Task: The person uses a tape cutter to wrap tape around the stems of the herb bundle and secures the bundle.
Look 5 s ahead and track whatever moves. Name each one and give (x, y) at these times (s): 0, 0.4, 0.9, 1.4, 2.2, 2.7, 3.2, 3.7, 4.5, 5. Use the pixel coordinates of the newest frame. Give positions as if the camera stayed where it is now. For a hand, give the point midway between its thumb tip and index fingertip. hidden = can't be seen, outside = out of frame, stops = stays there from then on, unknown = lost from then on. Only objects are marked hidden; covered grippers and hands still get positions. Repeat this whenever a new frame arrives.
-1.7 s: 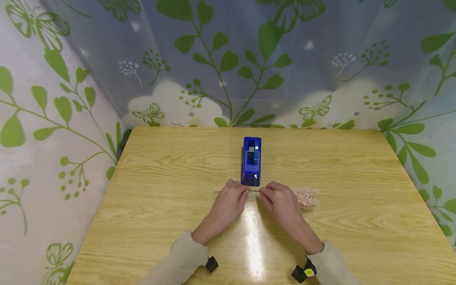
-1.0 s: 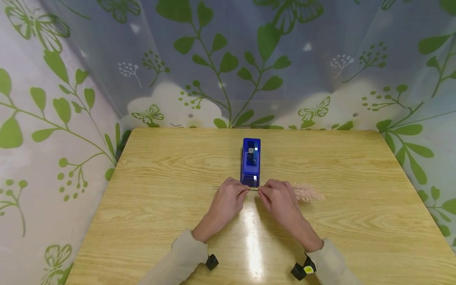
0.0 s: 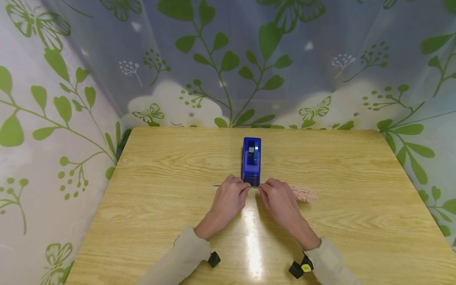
left hand: (248, 185) (248, 184) (248, 184) (249, 183) (247, 183) (248, 182) (253, 177) stops

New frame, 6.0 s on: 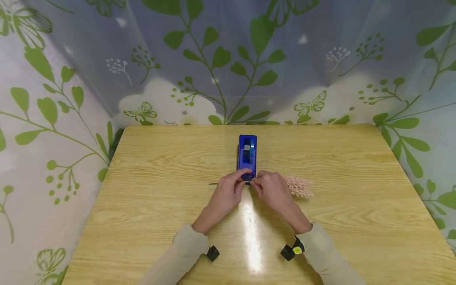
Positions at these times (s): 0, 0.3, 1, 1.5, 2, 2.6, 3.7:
left hand: (246, 175) (246, 176) (245, 184) (248, 183) (247, 182) (247, 183) (245, 187)

